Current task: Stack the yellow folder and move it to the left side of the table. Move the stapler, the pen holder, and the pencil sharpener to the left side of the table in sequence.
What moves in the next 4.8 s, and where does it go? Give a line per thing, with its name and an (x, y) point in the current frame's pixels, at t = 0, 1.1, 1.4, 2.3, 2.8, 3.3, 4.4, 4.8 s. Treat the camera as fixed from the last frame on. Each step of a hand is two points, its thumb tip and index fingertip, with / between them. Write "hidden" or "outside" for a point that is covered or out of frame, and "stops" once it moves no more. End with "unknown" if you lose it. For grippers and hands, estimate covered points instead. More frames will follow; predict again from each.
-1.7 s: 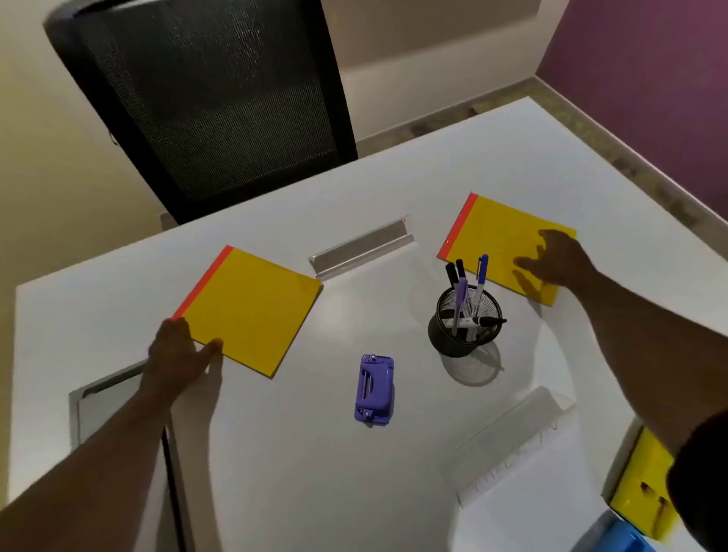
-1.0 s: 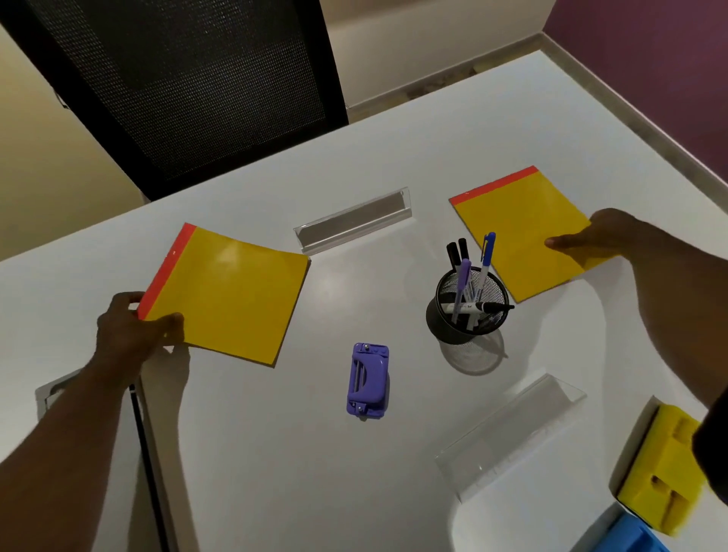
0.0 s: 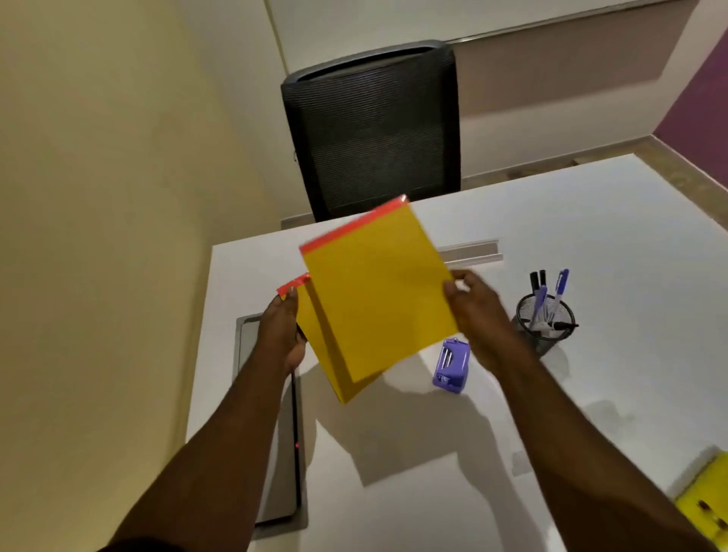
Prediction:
yellow folder with red spine: (324, 347) (356, 342) (362, 350) hidden hidden hidden hidden hidden
yellow folder with red spine: (379, 288) (354, 349) (360, 357) (224, 484) (228, 488) (232, 484) stops
purple hole punch (stapler): (452, 365) (452, 365) (452, 365) (452, 365) (452, 365) (452, 365) (257, 366) (217, 378)
left hand: (295, 289)/(304, 289) (312, 362)/(307, 338) (320, 380)/(315, 356) (193, 489)/(169, 467) (204, 486)/(168, 466) (230, 480)/(186, 452) (250, 479)/(209, 434) (250, 476)/(210, 433)
right hand: (442, 286)/(435, 286) (396, 350)/(399, 328) (398, 369)/(401, 347) (283, 473)/(280, 471) (272, 491)/(276, 479) (348, 425)/(356, 409) (259, 370)/(255, 367) (216, 380)/(219, 379)

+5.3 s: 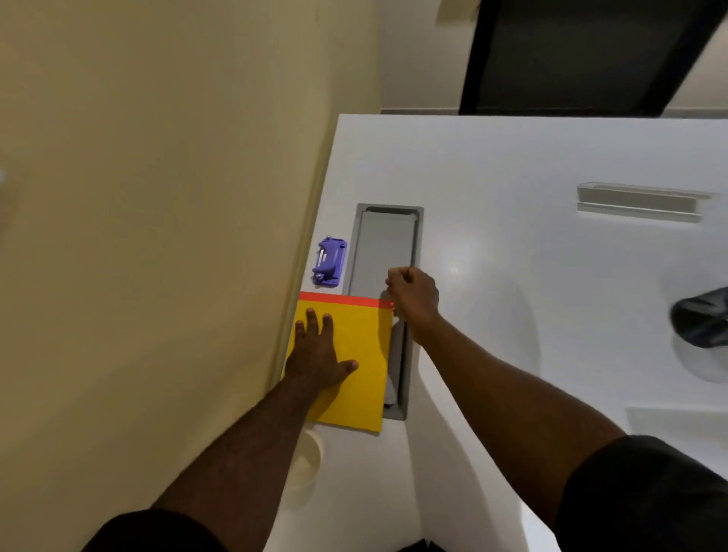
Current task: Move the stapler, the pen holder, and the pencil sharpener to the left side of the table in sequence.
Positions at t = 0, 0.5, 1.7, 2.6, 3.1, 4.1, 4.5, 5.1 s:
black mesh pen holder with pens: (702, 319) (702, 319) (545, 225) (354, 132) stops
blue plastic eraser block: outside outside hidden hidden hidden outside (702, 405) (404, 260)
left hand: (358, 360)/(323, 310) (356, 361)/(328, 312) (346, 340)/(311, 291) (349, 340)/(315, 285) (352, 345)/(316, 289) unknown
right hand: (394, 271)/(390, 280) (644, 341)/(637, 341) (551, 238)/(551, 228) (358, 131)/(359, 126) (434, 214)/(435, 203) outside (654, 413)/outside (397, 282)/(421, 247)

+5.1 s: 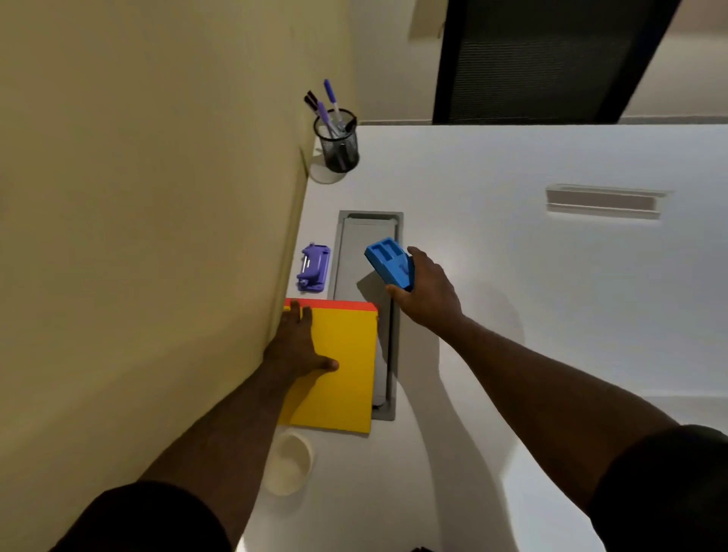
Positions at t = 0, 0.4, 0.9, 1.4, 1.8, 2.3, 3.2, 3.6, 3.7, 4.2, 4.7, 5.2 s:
blue plastic eraser block: (390, 263) (348, 208) (325, 198) (323, 204) stops
yellow plastic eraser block: outside outside outside outside outside outside outside (566, 314) (494, 307) (388, 239) (356, 193) (353, 201)
left hand: (340, 365)/(303, 303) (341, 360)/(302, 301) (341, 359)/(304, 299) (344, 360)/(304, 301) (344, 368)/(309, 305) (458, 437)/(471, 370) (460, 417)/(466, 359) (357, 353)/(334, 314) (338, 356)/(307, 314) (332, 358)/(303, 305) stops
right hand: (384, 285)/(406, 250) (337, 218)/(359, 205) (309, 199)/(339, 179) (357, 211)/(371, 210) (475, 341)/(479, 340) (595, 498)/(596, 497) outside (541, 344)/(565, 342) (484, 337)/(506, 332) (375, 255)/(398, 254) (338, 207)/(365, 204) (359, 231)/(379, 232)

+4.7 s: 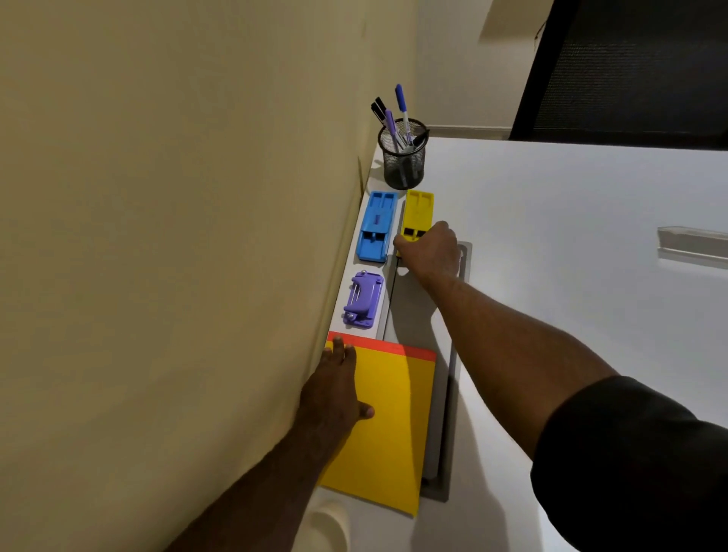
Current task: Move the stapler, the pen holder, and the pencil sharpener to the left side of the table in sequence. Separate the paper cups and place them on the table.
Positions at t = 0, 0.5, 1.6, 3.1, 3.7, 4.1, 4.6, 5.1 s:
white paper cup: (323, 532) (323, 532) (323, 532) outside hidden hidden hidden hidden
white paper cup: (326, 530) (326, 530) (326, 530) outside hidden hidden hidden hidden
left hand: (376, 402)/(348, 336) (376, 406)/(348, 339) outside outside unknown
right hand: (397, 234)/(427, 231) (421, 266)/(442, 267) outside/(481, 519) unknown

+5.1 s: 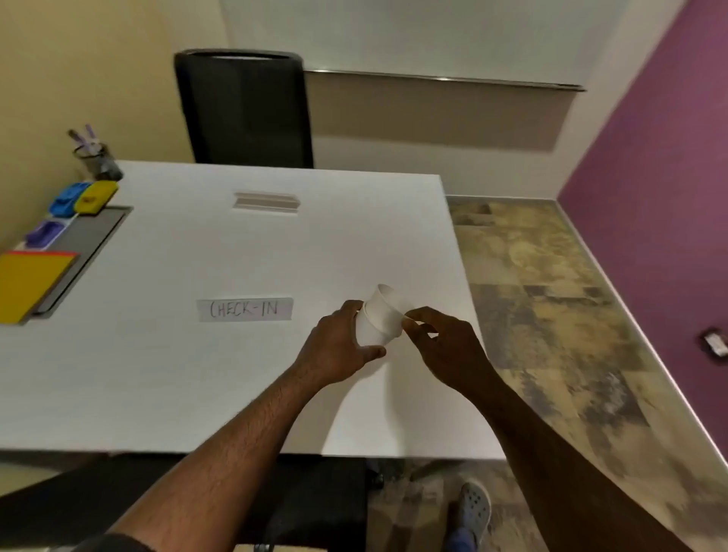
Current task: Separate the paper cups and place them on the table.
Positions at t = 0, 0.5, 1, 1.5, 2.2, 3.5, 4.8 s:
white paper cup: (387, 307) (384, 293) (406, 320) (442, 285) (328, 290) stops
white paper cup: (372, 329) (383, 322) (419, 354) (483, 347) (420, 292) (503, 210) (329, 180)
left hand: (387, 347)/(364, 303) (406, 323)/(364, 312) (438, 349)/(393, 353) (496, 338)/(457, 355) (427, 290)/(401, 315) (502, 206)/(482, 223) (423, 211)/(391, 218)
right hand: (404, 314)/(401, 313) (402, 285)/(397, 287) (425, 302)/(418, 305) (460, 278)/(453, 276) (346, 286)/(337, 283) (504, 200)/(493, 208) (340, 179)/(324, 178)

